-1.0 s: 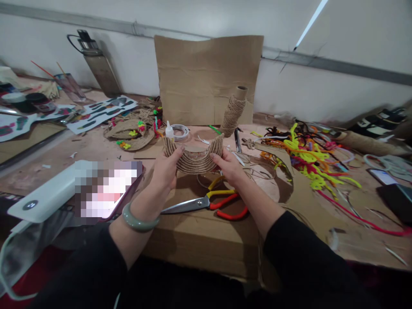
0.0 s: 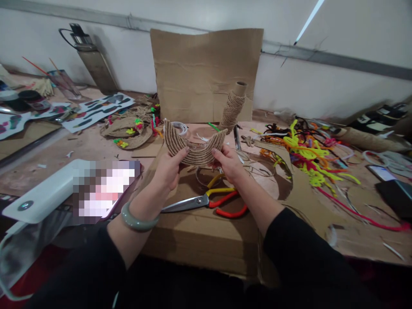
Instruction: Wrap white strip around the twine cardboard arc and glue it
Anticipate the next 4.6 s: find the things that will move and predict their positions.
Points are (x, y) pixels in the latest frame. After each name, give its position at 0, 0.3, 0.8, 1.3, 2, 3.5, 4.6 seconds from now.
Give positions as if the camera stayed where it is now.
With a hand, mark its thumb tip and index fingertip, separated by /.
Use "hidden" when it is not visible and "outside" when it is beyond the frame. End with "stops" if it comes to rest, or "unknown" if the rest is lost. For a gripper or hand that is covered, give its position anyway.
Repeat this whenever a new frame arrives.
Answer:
twine-covered cardboard arc: (194, 154) (183, 150) (186, 152) (185, 151) (191, 153) (199, 162) (198, 163)
short piece of twine: hidden hidden (202, 167) (199, 170) (207, 145) (200, 154) (199, 155)
left hand: (189, 147)/(187, 144) (180, 143)/(177, 138) (183, 144)/(180, 139) (183, 143)/(179, 141) (191, 147)/(187, 144) (201, 155)/(198, 150) (201, 154)/(197, 149)
right hand: (209, 148)/(209, 151) (203, 163)/(200, 161) (206, 167)/(203, 166) (203, 169)/(201, 169) (213, 145)/(213, 149) (205, 157)/(202, 158) (203, 159)/(199, 158)

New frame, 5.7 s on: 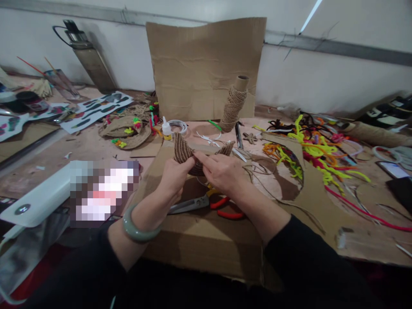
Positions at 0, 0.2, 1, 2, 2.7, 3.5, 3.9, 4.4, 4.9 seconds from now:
twine-covered cardboard arc: (197, 166) (197, 166) (196, 165) (198, 167) (200, 171) (197, 166) (186, 159) (192, 161) (193, 166)
short piece of twine: (194, 154) (195, 155) (196, 154) (201, 157) (204, 159) (201, 155) (199, 154) (203, 156) (202, 157)
left hand: (198, 156)/(197, 156) (198, 156)/(197, 154) (197, 154)/(194, 150) (199, 157)/(197, 152) (203, 161)/(202, 156) (200, 157)/(197, 152) (190, 150)/(187, 143) (197, 155)/(194, 148) (199, 157)/(197, 152)
right hand: (203, 162)/(194, 154) (202, 162)/(194, 154) (203, 161)/(198, 155) (207, 160)/(206, 162) (209, 160)/(209, 163) (205, 155)/(203, 156) (208, 161)/(206, 160) (214, 154)/(206, 155) (215, 157)/(204, 158)

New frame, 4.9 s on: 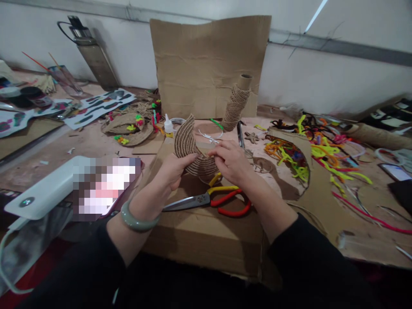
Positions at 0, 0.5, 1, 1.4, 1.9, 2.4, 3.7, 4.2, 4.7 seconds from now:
twine-covered cardboard arc: (195, 163) (196, 165) (196, 166) (196, 166) (194, 163) (194, 164) (190, 154) (186, 153) (182, 150)
left hand: (201, 155)/(199, 150) (203, 158)/(201, 153) (204, 159)/(202, 154) (204, 158)/(202, 153) (205, 157)/(201, 152) (204, 158)/(202, 151) (202, 152)/(202, 146) (197, 150)/(195, 144) (191, 147)/(188, 140)
right hand: (216, 155)/(206, 156) (208, 158)/(206, 162) (207, 162)/(205, 164) (208, 158)/(206, 164) (206, 154)/(206, 163) (209, 159)/(209, 166) (209, 144)/(209, 150) (229, 191)/(219, 186) (237, 200)/(220, 185)

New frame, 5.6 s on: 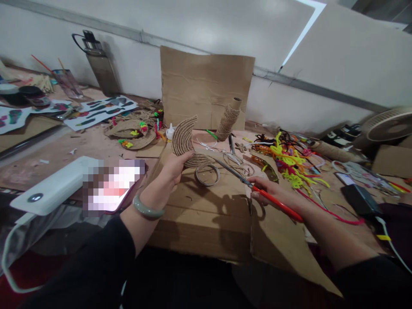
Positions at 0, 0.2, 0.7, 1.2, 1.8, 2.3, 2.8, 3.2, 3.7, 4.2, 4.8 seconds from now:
twine-covered cardboard arc: (187, 154) (188, 156) (190, 156) (189, 156) (189, 156) (189, 156) (189, 157) (189, 156) (188, 155) (172, 144) (185, 153)
scissors with red and yellow handles: (246, 182) (247, 183) (243, 183) (241, 182) (241, 183) (241, 183) (241, 183) (240, 182) (241, 179) (215, 197) (212, 195)
left hand: (196, 152)/(192, 145) (198, 155)/(196, 149) (200, 157)/(199, 151) (200, 157)/(199, 150) (200, 157)/(199, 151) (200, 157)/(199, 151) (200, 157)/(199, 151) (200, 157)/(199, 151) (199, 156)/(197, 150) (187, 145)/(183, 141) (195, 151)/(192, 148)
right hand: (248, 193)/(243, 186) (250, 193)/(244, 187) (245, 192)/(238, 183) (241, 193)/(236, 182) (240, 193)/(235, 181) (239, 194)/(234, 181) (238, 192)/(232, 182) (237, 193)/(232, 180) (238, 189)/(235, 178) (226, 206)/(216, 193) (207, 145)/(204, 154)

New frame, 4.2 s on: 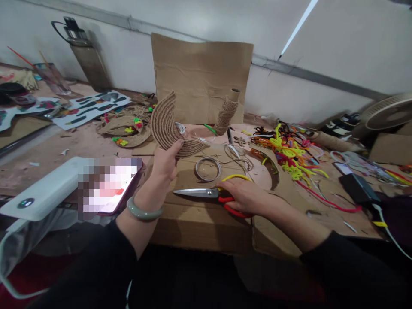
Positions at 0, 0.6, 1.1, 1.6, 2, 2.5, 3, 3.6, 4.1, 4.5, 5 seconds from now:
twine-covered cardboard arc: (169, 140) (183, 149) (187, 151) (187, 154) (193, 161) (194, 161) (193, 160) (175, 147) (183, 154) (185, 154) (189, 157)
left hand: (185, 141)/(181, 136) (194, 147)/(190, 143) (200, 150)/(196, 145) (193, 146)/(191, 144) (203, 155)/(201, 153) (205, 157)/(203, 154) (203, 156)/(200, 153) (176, 139)/(168, 134) (185, 142)/(180, 139) (186, 142)/(181, 140) (191, 146)/(185, 141)
right hand: (227, 201)/(217, 188) (206, 140)/(203, 149) (202, 150)/(204, 157) (200, 154)/(204, 162) (202, 150)/(204, 156) (203, 147)/(206, 156) (200, 151)/(204, 159) (209, 151)/(205, 152) (212, 158)/(209, 161) (223, 137)/(221, 138) (215, 143)/(213, 144)

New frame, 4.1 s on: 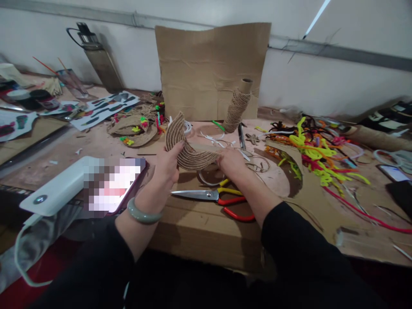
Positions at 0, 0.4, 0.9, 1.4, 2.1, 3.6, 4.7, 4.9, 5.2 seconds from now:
twine-covered cardboard arc: (185, 154) (187, 155) (192, 158) stops
left hand: (186, 142)/(182, 139) (188, 142)/(183, 139) (193, 146)/(188, 140) (196, 147)/(192, 144) (198, 147)/(193, 145) (199, 149)/(194, 146) (197, 146)/(193, 144) (194, 146)/(189, 143) (192, 144)/(189, 142)
right hand: (219, 158)/(216, 161) (230, 136)/(228, 136) (221, 142)/(219, 143) (217, 145)/(207, 141) (205, 156)/(197, 151) (202, 157)/(198, 154) (213, 152)/(209, 153) (217, 150)/(214, 149) (219, 145)/(217, 146)

